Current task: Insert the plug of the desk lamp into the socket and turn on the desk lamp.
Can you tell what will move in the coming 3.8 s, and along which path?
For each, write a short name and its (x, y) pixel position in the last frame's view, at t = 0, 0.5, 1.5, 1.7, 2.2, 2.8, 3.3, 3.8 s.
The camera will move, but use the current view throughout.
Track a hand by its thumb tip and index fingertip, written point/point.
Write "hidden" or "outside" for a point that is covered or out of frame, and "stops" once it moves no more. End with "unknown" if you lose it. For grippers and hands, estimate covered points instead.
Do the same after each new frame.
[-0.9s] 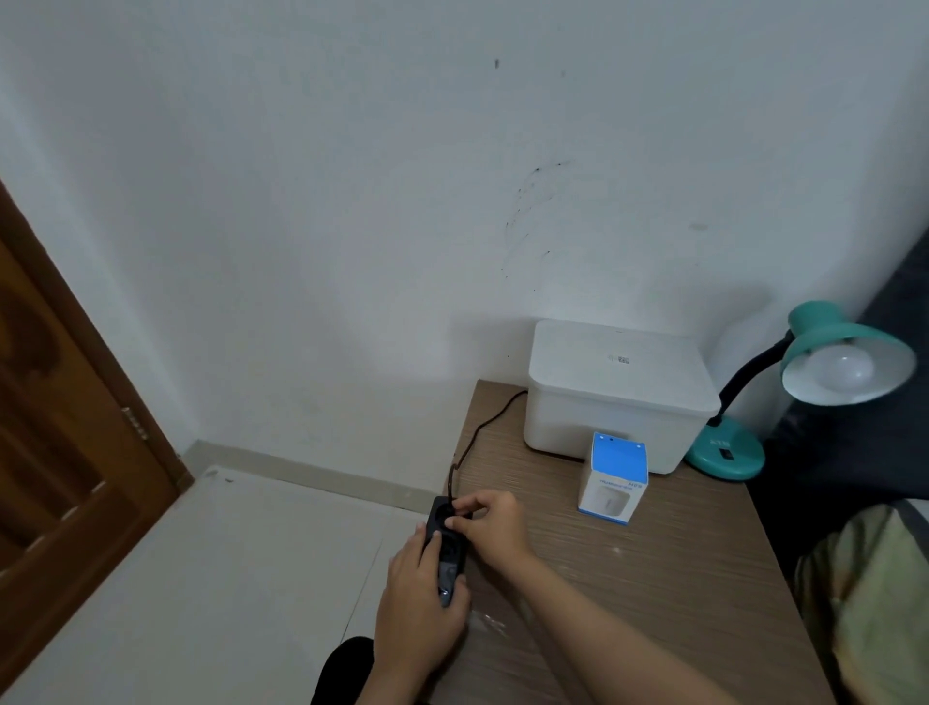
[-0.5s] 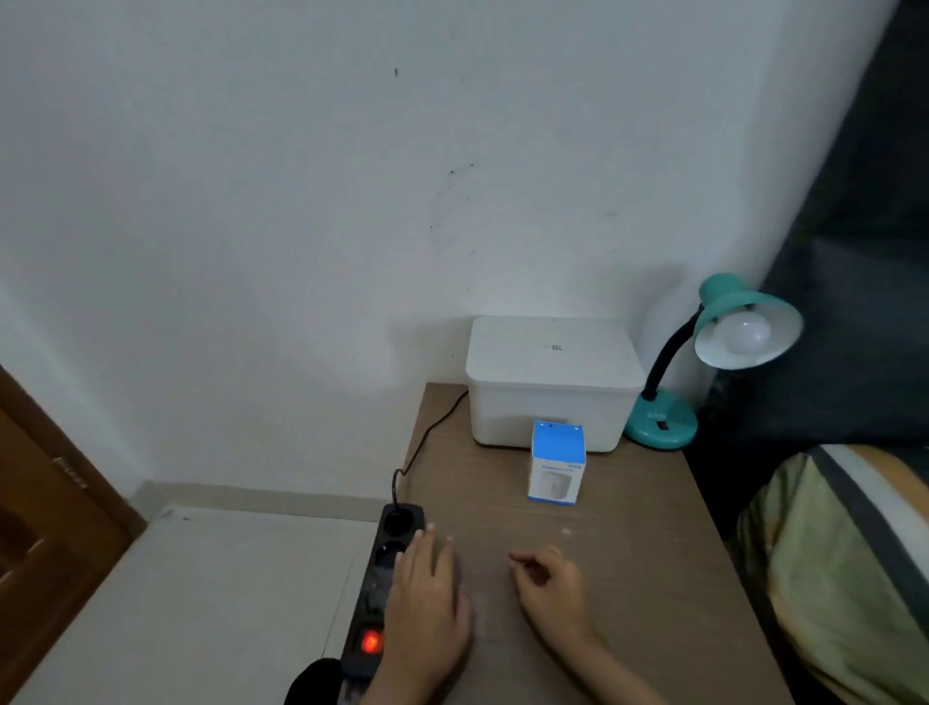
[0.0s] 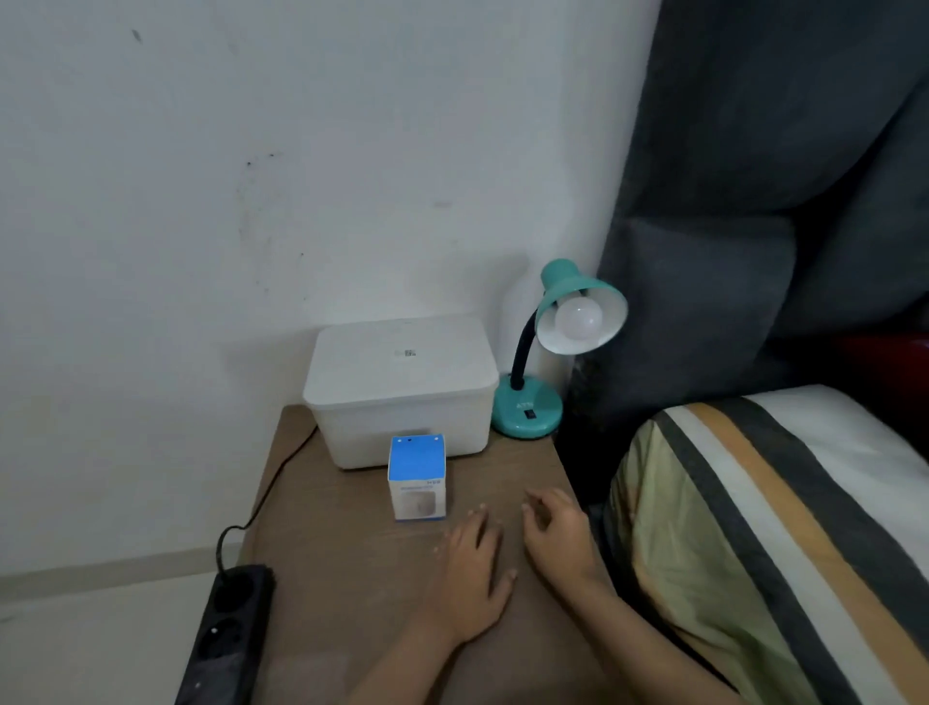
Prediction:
left hand: (513, 568)/(499, 527) (531, 503)/(509, 458) (532, 518)/(509, 483) (532, 518)/(509, 481) (533, 516)/(509, 481) (534, 508)/(511, 468) stops
right hand: (528, 510)/(525, 497) (534, 438)/(539, 408) (531, 434)/(533, 416) (530, 432)/(533, 409) stops

